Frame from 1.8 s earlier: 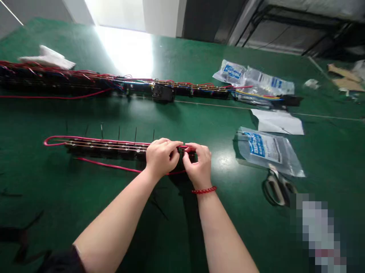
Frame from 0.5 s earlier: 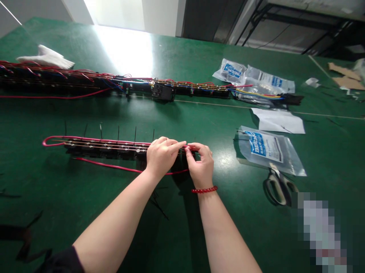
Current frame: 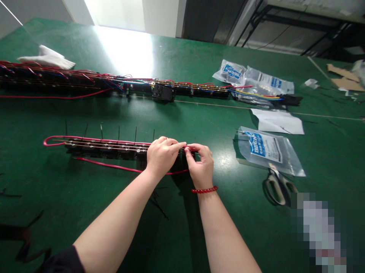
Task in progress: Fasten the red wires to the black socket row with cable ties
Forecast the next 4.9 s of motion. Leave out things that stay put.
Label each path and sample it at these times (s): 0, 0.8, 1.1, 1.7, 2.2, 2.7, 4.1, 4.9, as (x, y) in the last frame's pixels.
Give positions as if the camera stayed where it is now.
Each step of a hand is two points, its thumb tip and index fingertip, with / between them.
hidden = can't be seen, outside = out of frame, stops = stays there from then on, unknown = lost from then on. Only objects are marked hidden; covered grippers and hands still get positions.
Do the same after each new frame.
right hand: (188, 149)/(187, 146) (187, 149)/(186, 148) (186, 149)/(186, 148) (186, 150)/(186, 148) (186, 149)/(185, 148) (186, 149)/(185, 149) (187, 151)/(188, 152) (188, 153)/(190, 155)

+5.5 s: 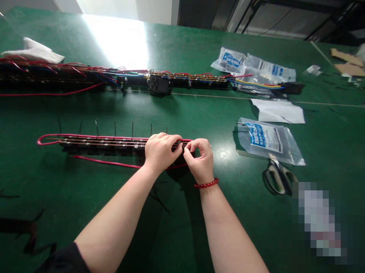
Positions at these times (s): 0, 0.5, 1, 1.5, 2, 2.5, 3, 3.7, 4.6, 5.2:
right hand: (187, 148)/(192, 153) (187, 147)/(189, 150) (183, 145)/(185, 139) (186, 143)/(183, 143) (188, 143)/(185, 143) (189, 143)/(186, 144) (189, 145)/(186, 145) (191, 144)/(188, 141) (187, 146)/(185, 142) (185, 144)/(181, 137)

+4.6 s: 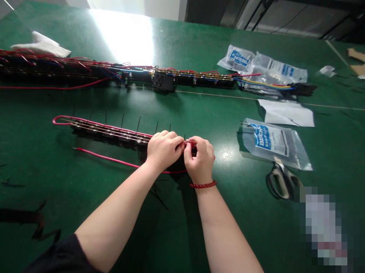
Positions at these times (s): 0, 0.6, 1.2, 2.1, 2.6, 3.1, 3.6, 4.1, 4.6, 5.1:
left hand: (182, 141)/(180, 145) (179, 143)/(182, 141) (180, 143)/(185, 141) (182, 144)/(184, 143) (184, 142)/(185, 142) (182, 143)/(184, 144) (181, 143)/(183, 144) (184, 146)/(182, 144) (192, 152)/(183, 140) (189, 156)/(184, 140)
right hand: (189, 144)/(187, 140) (187, 143)/(184, 136) (189, 142)/(187, 141) (191, 142)/(189, 144) (190, 142)/(187, 143) (189, 143)/(187, 147) (190, 143)/(188, 146) (190, 141)/(187, 143) (188, 133)/(187, 136) (188, 133)/(187, 136)

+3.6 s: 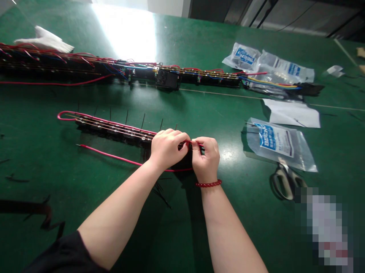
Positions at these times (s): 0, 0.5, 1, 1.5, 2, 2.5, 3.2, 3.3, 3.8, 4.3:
short black socket row: (140, 136) (140, 137) (138, 137) (137, 136) (137, 136) (137, 136) (136, 137) (138, 137) (140, 136) (146, 133)
red wire: (138, 164) (138, 165) (138, 164) (138, 164) (137, 164) (137, 164) (139, 164) (140, 166) (141, 164) (147, 159)
left hand: (185, 142)/(187, 143) (187, 145)/(186, 143) (195, 151)/(187, 138) (192, 155)/(187, 139) (191, 155)/(188, 138) (192, 154)/(188, 139) (194, 153)/(187, 141) (194, 153)/(187, 141) (192, 145)/(189, 136) (197, 158)/(193, 150)
right hand: (194, 142)/(192, 145) (195, 140)/(191, 142) (192, 132)/(190, 135) (192, 131)/(191, 135) (193, 131)/(191, 135) (195, 131)/(192, 135) (223, 139)/(217, 140) (207, 142)/(205, 142) (195, 147)/(200, 138) (204, 139)/(208, 132)

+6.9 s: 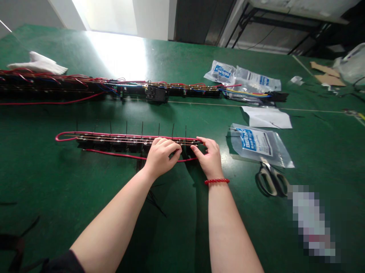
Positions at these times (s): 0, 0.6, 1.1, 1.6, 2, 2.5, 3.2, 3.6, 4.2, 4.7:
red wire: (143, 159) (143, 158) (141, 159) (150, 160) (143, 159) (142, 156) (148, 184) (150, 182) (147, 177) (146, 179)
bunch of black cable ties: (152, 199) (152, 199) (152, 199) (152, 199) (152, 199) (148, 199) (163, 219) (162, 219) (160, 224) (159, 222)
left hand: (181, 149)/(180, 151) (180, 149)/(179, 151) (180, 151)/(180, 151) (152, 177)/(144, 179) (143, 192)/(132, 160) (152, 183)/(145, 157) (167, 219)/(167, 192) (164, 214)/(166, 197) (160, 211)/(162, 209) (156, 222)/(157, 196)

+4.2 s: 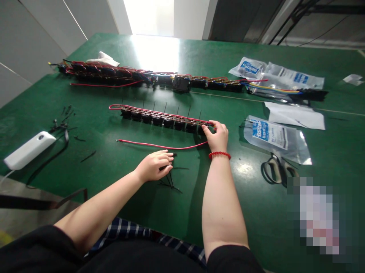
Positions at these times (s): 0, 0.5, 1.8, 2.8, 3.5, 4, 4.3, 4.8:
red wire: (164, 147) (163, 149) (163, 136) (162, 133) (161, 131) stops
bunch of black cable ties: (169, 174) (169, 174) (170, 173) (178, 169) (185, 151) stops
left hand: (171, 167)/(172, 168) (167, 172)/(170, 157) (163, 143)/(163, 137) (177, 175)/(180, 162) (185, 133)/(184, 136) (185, 114)/(183, 114) (192, 122)/(187, 120) (193, 121)/(189, 119)

